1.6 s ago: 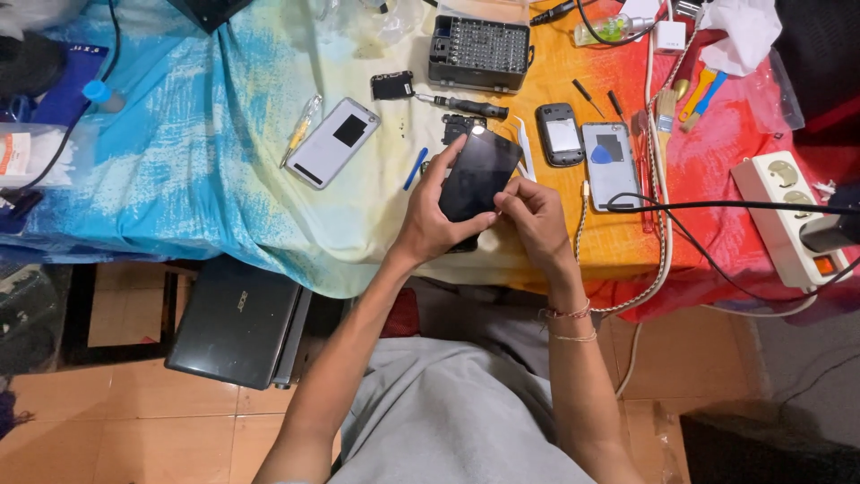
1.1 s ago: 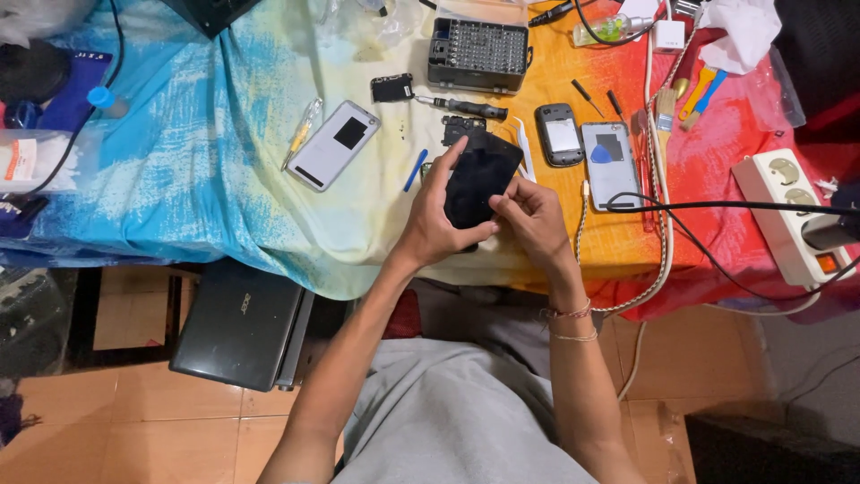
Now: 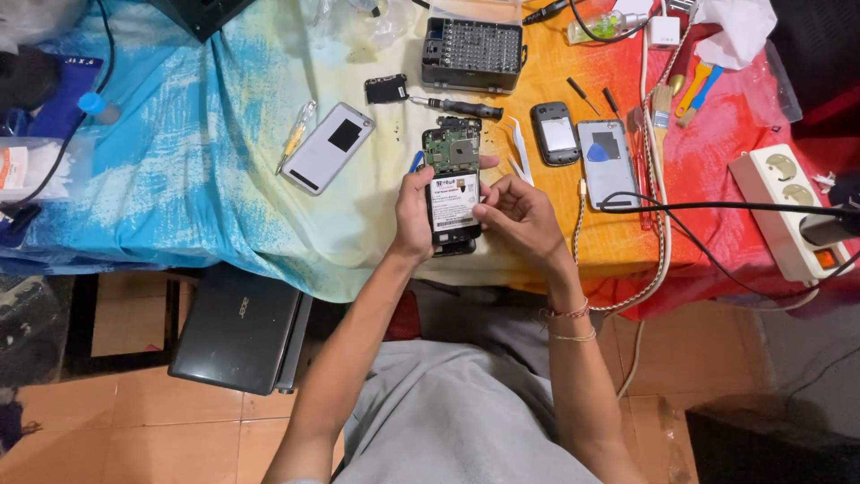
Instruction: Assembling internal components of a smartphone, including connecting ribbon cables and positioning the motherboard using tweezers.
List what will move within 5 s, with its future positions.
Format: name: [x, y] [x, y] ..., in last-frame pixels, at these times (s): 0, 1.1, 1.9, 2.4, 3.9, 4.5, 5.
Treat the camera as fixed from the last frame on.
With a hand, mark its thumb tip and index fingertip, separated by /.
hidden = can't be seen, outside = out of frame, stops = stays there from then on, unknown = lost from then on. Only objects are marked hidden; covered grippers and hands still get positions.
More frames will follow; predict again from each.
black smartphone with exposed internals: [453, 184] [455, 191] [456, 192] [453, 187] [476, 198] stops
left hand: [432, 168]/[490, 160] [465, 170]/[454, 202] [466, 170]/[460, 202] [448, 171]/[480, 166] [496, 219]/[469, 149] [495, 228]/[471, 147] [492, 230]/[467, 145]
right hand: [477, 211]/[487, 205] [473, 214]/[488, 211] [471, 215]/[488, 212] [473, 207]/[485, 200] [496, 199]/[492, 221] [493, 202]/[494, 229] [490, 205]/[490, 231]

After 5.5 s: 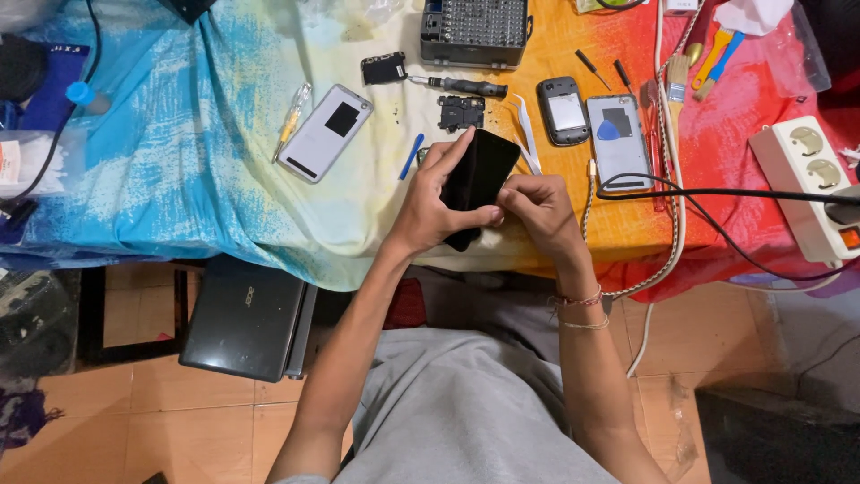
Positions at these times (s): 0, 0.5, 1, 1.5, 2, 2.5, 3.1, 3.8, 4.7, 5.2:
black smartphone with exposed internals: [477, 184] [478, 184] [477, 184] [478, 185] [478, 185] [477, 184] [438, 175] [481, 183] stops
left hand: [498, 217]/[470, 128] [497, 217]/[469, 128] [497, 216]/[469, 129] [497, 217]/[471, 127] [496, 217]/[470, 127] [495, 212]/[469, 129] [409, 154]/[478, 149] [505, 210]/[473, 129] stops

